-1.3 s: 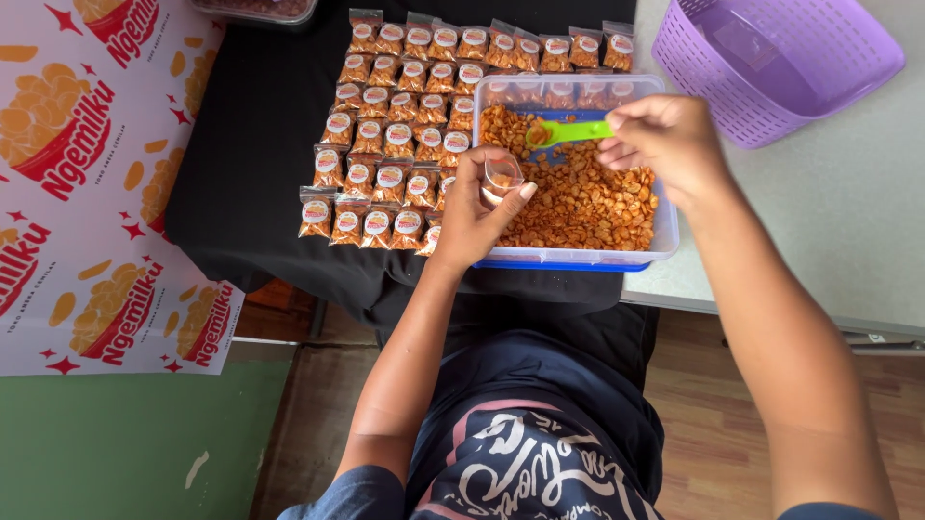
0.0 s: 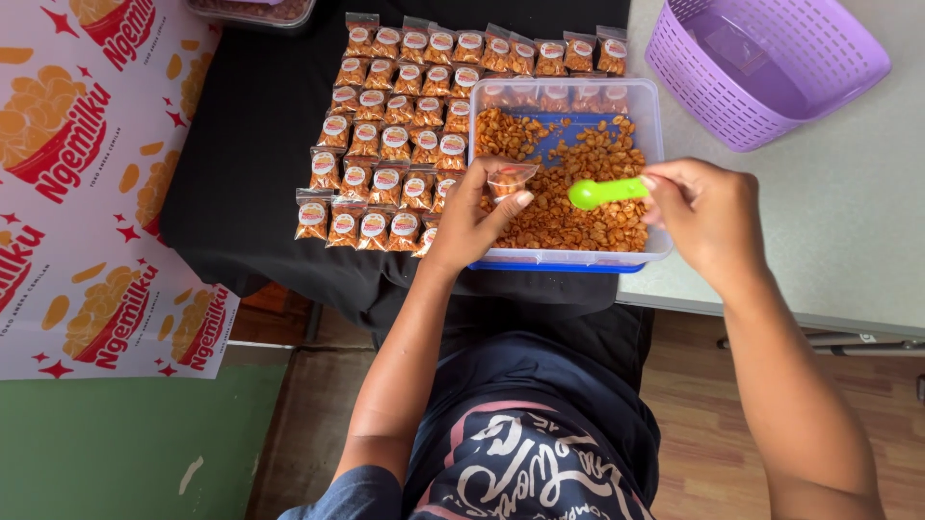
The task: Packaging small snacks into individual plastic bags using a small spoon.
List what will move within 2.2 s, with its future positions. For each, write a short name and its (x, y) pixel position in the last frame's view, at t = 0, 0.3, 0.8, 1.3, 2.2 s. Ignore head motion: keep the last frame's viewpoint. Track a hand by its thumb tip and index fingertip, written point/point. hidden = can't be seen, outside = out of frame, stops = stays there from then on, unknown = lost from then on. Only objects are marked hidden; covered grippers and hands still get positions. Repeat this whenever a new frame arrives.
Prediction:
small green plastic spoon: (608, 191) (641, 230) (597, 186) stops
small clear snack bag with round label: (506, 185) (509, 192) (527, 222) (533, 226) (533, 228)
left hand: (525, 195)/(514, 172) (521, 191)/(527, 186) (545, 221)/(544, 205) (538, 224)/(540, 201) (539, 220)/(540, 210)
right hand: (653, 179)/(643, 172) (668, 205)/(656, 202) (540, 226)/(542, 208) (542, 213)/(544, 205) (544, 220)/(548, 218)

